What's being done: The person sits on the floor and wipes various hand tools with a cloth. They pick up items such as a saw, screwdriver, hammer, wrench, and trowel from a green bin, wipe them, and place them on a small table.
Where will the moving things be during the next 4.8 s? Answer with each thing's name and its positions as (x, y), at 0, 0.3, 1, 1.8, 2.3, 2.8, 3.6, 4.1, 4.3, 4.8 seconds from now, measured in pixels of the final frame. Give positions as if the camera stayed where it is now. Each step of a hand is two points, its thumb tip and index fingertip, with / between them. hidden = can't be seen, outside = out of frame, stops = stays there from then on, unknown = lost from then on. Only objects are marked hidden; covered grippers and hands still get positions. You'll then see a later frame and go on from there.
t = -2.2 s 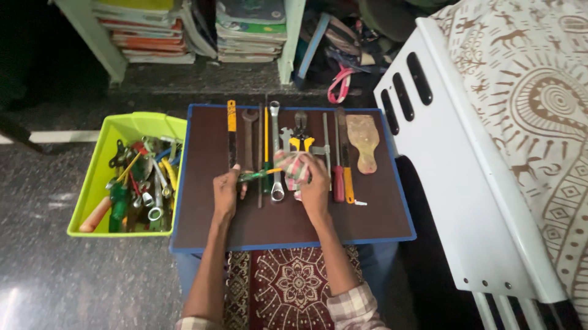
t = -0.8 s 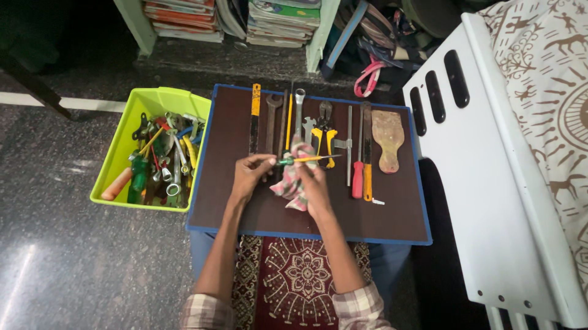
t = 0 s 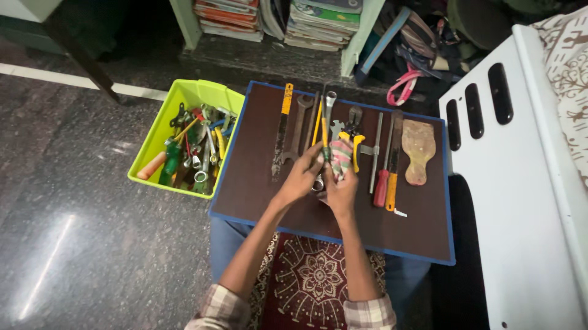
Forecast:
small green-handled screwdriver with yellow shaft: (325, 147) (315, 142) (358, 149) (367, 154) (368, 141) stops
pink and green checked cloth: (340, 158) (333, 157) (357, 173) (382, 156) (375, 163) (366, 161) (365, 161) (365, 160) (363, 161) (359, 163)
left hand: (321, 159)/(320, 142) (319, 143)/(323, 139) (284, 134)/(282, 130) (259, 141)/(258, 137) (190, 145)/(184, 142) (195, 148)/(187, 147) (200, 147)/(196, 146) (205, 137)/(204, 141) (195, 138)/(190, 138) (208, 160)/(204, 163)
right hand: (325, 165)/(330, 156) (319, 170)/(328, 155) (347, 162)/(354, 164) (374, 164)/(381, 161) (371, 160)/(376, 157) (362, 158)/(367, 162) (362, 162)/(365, 159) (361, 160)/(365, 163) (359, 160)/(362, 159) (355, 161)/(356, 159)

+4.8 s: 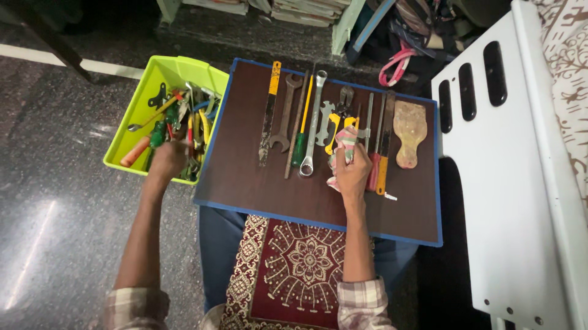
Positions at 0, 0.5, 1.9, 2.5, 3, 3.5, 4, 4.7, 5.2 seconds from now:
wooden-handled hammer: hidden hidden hidden (168, 129) (175, 128) (180, 122) (159, 130) (162, 140) (167, 163)
left hand: (188, 147)/(184, 151) (164, 140)/(161, 135) (187, 133)/(167, 124) (160, 133)/(158, 123) (167, 136)/(153, 124) (181, 135)/(169, 127) (141, 131)/(149, 128) (145, 140)/(146, 145) (182, 158)/(167, 152)

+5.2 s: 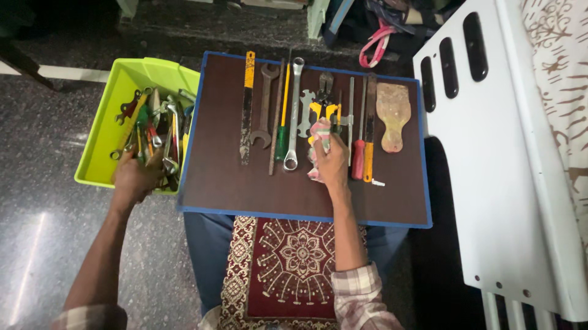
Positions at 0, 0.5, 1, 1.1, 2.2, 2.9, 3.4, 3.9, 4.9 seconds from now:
pink and green checked cloth: (320, 139) (322, 139) (332, 141) (331, 143) (331, 153) (338, 117) (338, 167) (335, 150) (330, 164)
wooden-handled hammer: (147, 167) (139, 143) (209, 104) (256, 100) (308, 140) (298, 140) (300, 144) (312, 138) (331, 149)
left hand: (162, 160)/(146, 155) (145, 165)/(136, 171) (217, 134)/(215, 145) (258, 134)/(253, 139) (290, 162)/(277, 150) (271, 159)/(262, 143) (285, 162)/(271, 146) (299, 165)/(288, 153) (324, 278)/(319, 247)
right hand: (317, 139)/(321, 139) (318, 138)/(320, 137) (332, 130)/(346, 127) (333, 129)/(340, 121) (341, 146)/(353, 116) (338, 144)/(348, 119) (350, 148)/(331, 120) (340, 144)/(352, 120) (343, 136)/(355, 112)

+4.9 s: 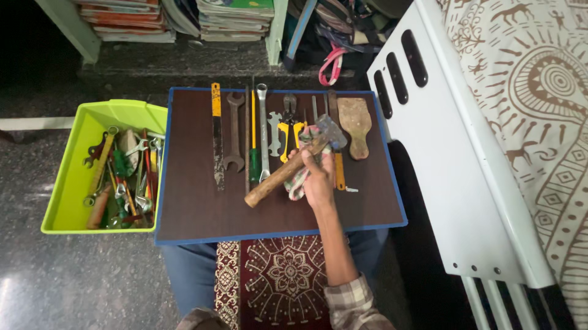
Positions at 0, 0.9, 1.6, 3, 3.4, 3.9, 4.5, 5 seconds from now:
pink and green checked cloth: (298, 179) (295, 176) (283, 158) (269, 148) (302, 133) (258, 174) (280, 161) (269, 151)
wooden-handled hammer: (296, 165) (286, 170) (289, 181) (271, 145) (268, 150) (282, 137) (294, 123) (214, 161)
left hand: (299, 284)/(288, 255) (297, 295)/(287, 277) (254, 146)/(243, 137) (225, 145)/(234, 154) (215, 148)/(239, 156) (219, 149)/(245, 151) (276, 169)/(248, 145) (226, 150)/(234, 166)
right hand: (304, 152)/(313, 129) (295, 157)/(301, 135) (281, 166)/(282, 152) (277, 174)/(256, 155) (313, 160)/(305, 134) (270, 164)/(272, 146) (276, 168)/(283, 148) (261, 173)/(276, 149)

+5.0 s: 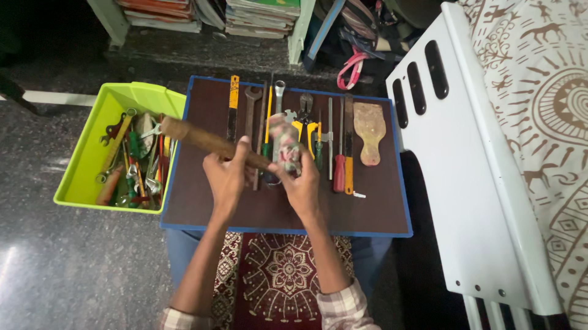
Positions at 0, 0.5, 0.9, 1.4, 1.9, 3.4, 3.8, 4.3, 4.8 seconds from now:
pink and green checked cloth: (285, 145) (287, 138) (274, 180) (294, 156) (300, 175) (298, 158) (297, 157) (293, 157) (292, 157)
wooden-handled hammer: (230, 149) (220, 156) (227, 160) (260, 166) (265, 163) (208, 121) (211, 121) (219, 123) (223, 124)
left hand: (243, 140)/(249, 156) (227, 142)/(237, 149) (233, 146)/(242, 152) (265, 170)/(251, 154) (248, 183)/(224, 171) (216, 144)/(203, 157) (220, 150)/(205, 149) (226, 153)/(205, 144) (231, 155)/(213, 147)
right hand: (274, 166)/(291, 144) (279, 164)/(292, 139) (271, 161)/(280, 145) (290, 162)/(294, 153) (297, 160)/(299, 151) (295, 157)/(298, 146) (293, 156)/(295, 149) stops

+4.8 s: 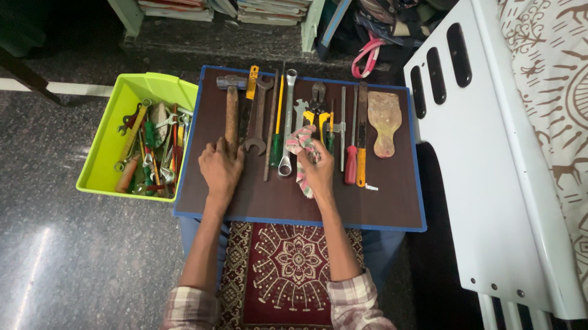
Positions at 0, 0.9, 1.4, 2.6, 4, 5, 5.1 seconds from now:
pink and green checked cloth: (301, 149) (303, 148) (302, 152) (303, 151) (298, 156) (269, 174) (267, 168)
wooden-handled hammer: (231, 116) (228, 114) (221, 124) stops
silver ring spanner: hidden hidden hidden (163, 126) (323, 147) (274, 114) (246, 121)
left hand: (240, 148)/(222, 139) (235, 147)/(220, 141) (159, 140)/(152, 139) (154, 146)/(154, 145) (287, 169)/(284, 154) (261, 135)/(268, 123) (258, 133)/(264, 123)
right hand: (298, 150)/(302, 143) (299, 149)/(303, 143) (299, 151)/(303, 146) (300, 150)/(304, 143) (315, 145)/(304, 139) (278, 167)/(279, 158) (280, 170)/(280, 162)

